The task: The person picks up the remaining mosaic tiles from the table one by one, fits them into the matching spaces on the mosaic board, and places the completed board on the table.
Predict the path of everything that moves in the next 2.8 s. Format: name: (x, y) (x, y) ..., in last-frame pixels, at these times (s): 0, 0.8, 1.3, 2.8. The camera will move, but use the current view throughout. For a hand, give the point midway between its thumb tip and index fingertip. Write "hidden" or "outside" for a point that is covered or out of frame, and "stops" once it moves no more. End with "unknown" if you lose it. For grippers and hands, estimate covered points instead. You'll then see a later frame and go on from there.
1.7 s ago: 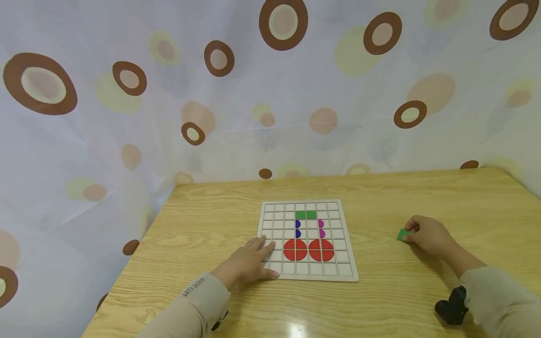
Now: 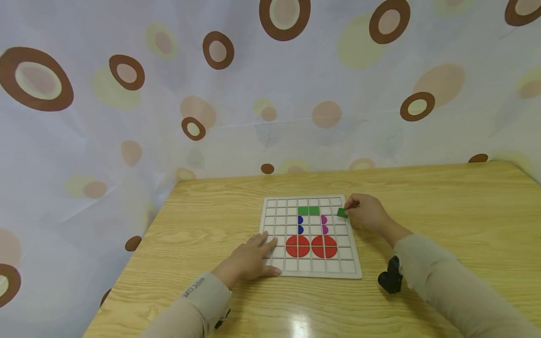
green square mosaic tile: (342, 213) (331, 203) (326, 208) (324, 209)
right hand: (348, 209) (338, 200) (331, 203) (330, 206)

